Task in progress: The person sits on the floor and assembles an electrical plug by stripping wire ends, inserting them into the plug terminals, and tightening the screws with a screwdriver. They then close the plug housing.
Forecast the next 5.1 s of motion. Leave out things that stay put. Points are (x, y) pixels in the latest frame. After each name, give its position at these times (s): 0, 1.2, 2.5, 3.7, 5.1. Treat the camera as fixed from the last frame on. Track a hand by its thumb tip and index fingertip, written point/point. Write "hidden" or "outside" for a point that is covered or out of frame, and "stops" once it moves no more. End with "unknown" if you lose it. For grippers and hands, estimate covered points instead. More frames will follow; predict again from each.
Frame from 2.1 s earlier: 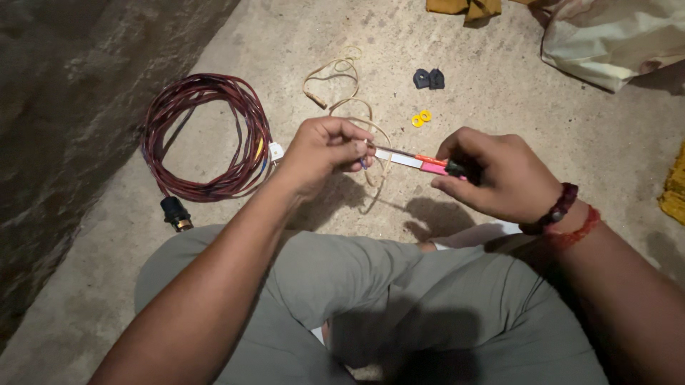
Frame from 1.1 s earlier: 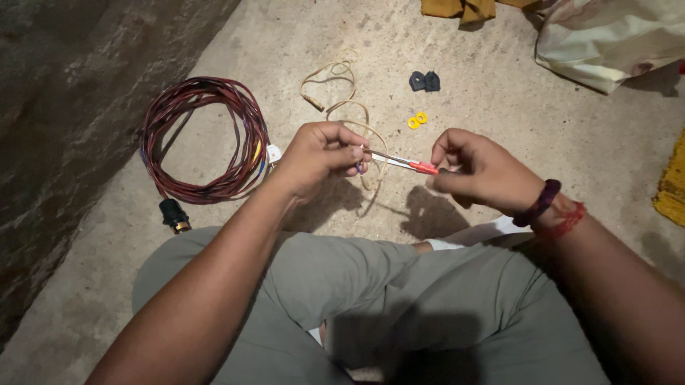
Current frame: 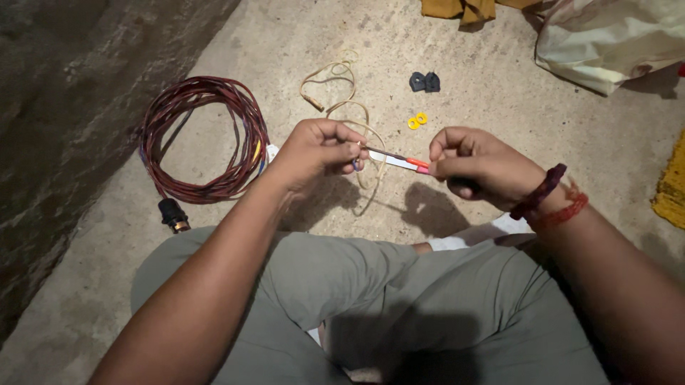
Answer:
right hand: (431, 169)/(432, 163) (426, 181)/(412, 166) (424, 183)/(407, 167) stops

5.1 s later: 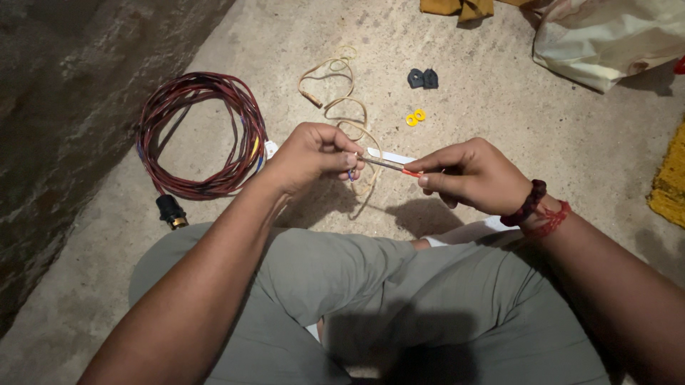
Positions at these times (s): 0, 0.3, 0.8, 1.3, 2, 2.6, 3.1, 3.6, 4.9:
orange and black screwdriver: (413, 173) (413, 174) (418, 176) (410, 165) (401, 165) (408, 159) (403, 165) (405, 169) (411, 121)
small plug insert with pins: (352, 168) (352, 168) (354, 168) (349, 159) (351, 164) (348, 159) (350, 163) (350, 166) (354, 129)
left hand: (354, 159)/(359, 152) (354, 157)/(359, 152) (356, 158)/(359, 153) (349, 146)/(353, 142) (350, 151)/(355, 148) (349, 145)/(354, 141) (348, 150)/(352, 147) (350, 153)/(353, 148) (348, 120)/(361, 111)
right hand: (421, 183)/(406, 172) (424, 180)/(405, 172) (431, 174)/(409, 175) (418, 176)/(418, 168) (424, 179)/(403, 166) (420, 172)/(405, 156) (421, 179)/(401, 163) (420, 178)/(403, 166) (402, 141)/(404, 142)

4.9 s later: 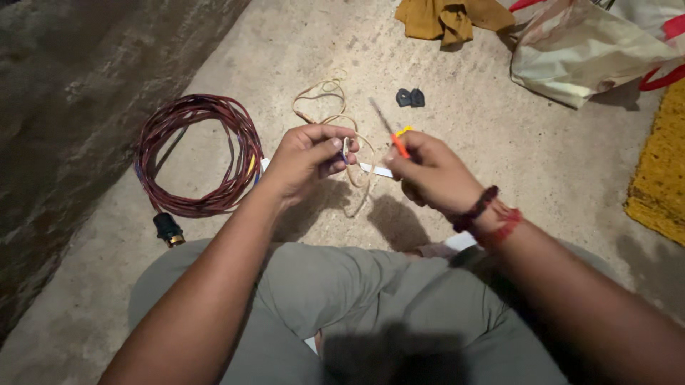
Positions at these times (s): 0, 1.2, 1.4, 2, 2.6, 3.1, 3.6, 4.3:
small plug insert with pins: (345, 151) (362, 157) (364, 158) (368, 160) (373, 160) (372, 165) (367, 165) (376, 157)
left hand: (339, 142)/(351, 134) (351, 154)/(356, 141) (350, 155)/(354, 145) (354, 154)/(355, 151) (351, 148)/(357, 140) (363, 159)/(360, 148) (364, 167)/(364, 168) (363, 176)/(362, 153)
right hand: (390, 162)/(392, 163) (377, 167)/(371, 163) (378, 165)/(372, 162) (379, 165)/(371, 156) (381, 155)/(378, 160) (380, 159)/(376, 167) (377, 168)/(380, 164) (383, 161)/(383, 163)

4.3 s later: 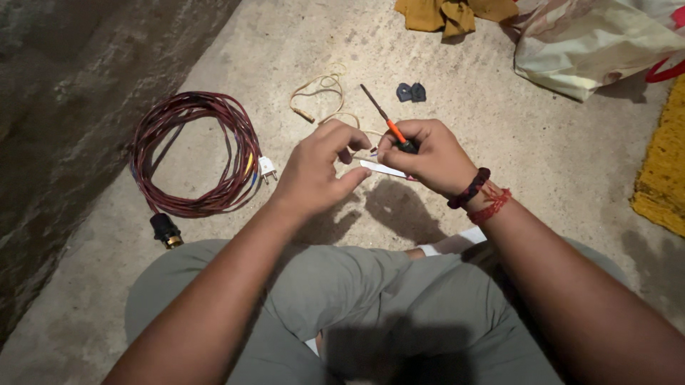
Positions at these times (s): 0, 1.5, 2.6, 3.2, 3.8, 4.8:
orange and black screwdriver: (394, 130) (394, 133) (395, 130) (389, 134) (399, 123) (401, 119)
left hand: (363, 172)/(361, 149) (369, 163)/(362, 154) (365, 162)/(368, 160) (368, 160)/(368, 156) (378, 171)/(369, 140) (362, 146)/(373, 141)
right hand: (383, 156)/(383, 159) (386, 159)/(383, 162) (386, 157)/(383, 160) (379, 160)/(377, 163) (385, 148)/(383, 149) (385, 143)/(384, 145)

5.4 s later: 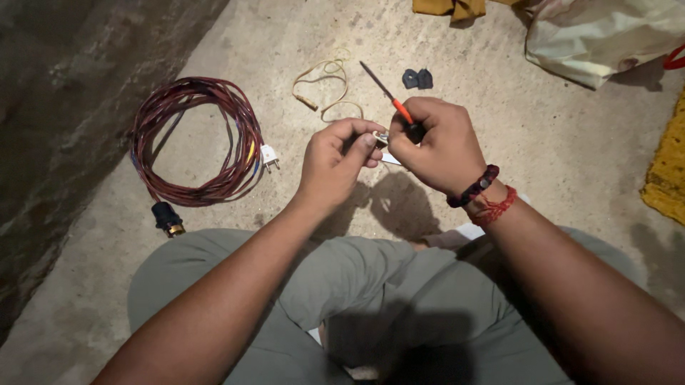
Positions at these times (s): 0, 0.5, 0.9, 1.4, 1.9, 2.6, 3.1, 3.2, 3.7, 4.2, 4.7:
orange and black screwdriver: (401, 110) (403, 113) (400, 114) (394, 119) (393, 121) (396, 118) (393, 118) (392, 120) (389, 122) (392, 121) (405, 113)
left hand: (371, 137)/(381, 132) (372, 139)/(381, 134) (370, 136)/(378, 132) (367, 138)/(377, 132) (368, 138)/(377, 128) (370, 138)/(375, 125) (364, 133)/(366, 121) (363, 133)/(366, 121) (363, 133)/(369, 122) stops
right hand: (395, 130)/(406, 132) (394, 134)/(404, 132) (391, 133)/(398, 131) (387, 135)/(394, 132) (387, 136)/(387, 129) (389, 134)/(393, 129) (392, 137)/(382, 132) (392, 139)/(382, 132) (386, 147)/(382, 135) (389, 145)/(385, 131) (396, 136)/(392, 127)

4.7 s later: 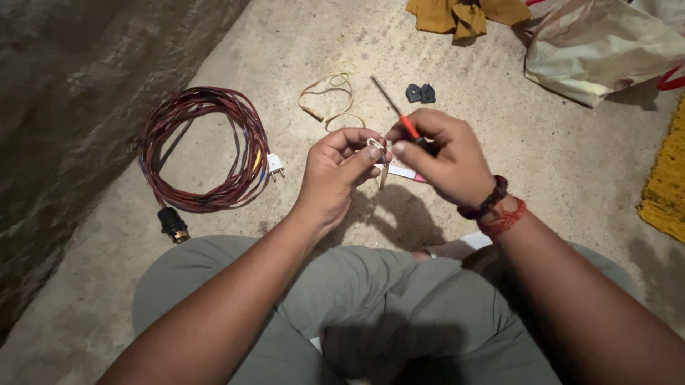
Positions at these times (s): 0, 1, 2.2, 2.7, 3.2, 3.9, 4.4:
orange and black screwdriver: (409, 127) (401, 132) (394, 140) (395, 140) (420, 143) (413, 125) (390, 135)
small plug insert with pins: (381, 153) (382, 160) (382, 169) (382, 166) (353, 142) (340, 135) (366, 156)
left hand: (374, 147)/(378, 137) (383, 158)/(378, 132) (379, 171)/(387, 141) (382, 172)/(387, 144) (351, 140)/(353, 125) (339, 130)/(339, 116) (362, 155)/(365, 134)
right hand: (399, 150)/(395, 141) (392, 151)/(387, 143) (388, 161)/(393, 165) (386, 157)/(393, 166) (436, 151)/(425, 141) (409, 135)/(413, 130) (394, 143)/(397, 142)

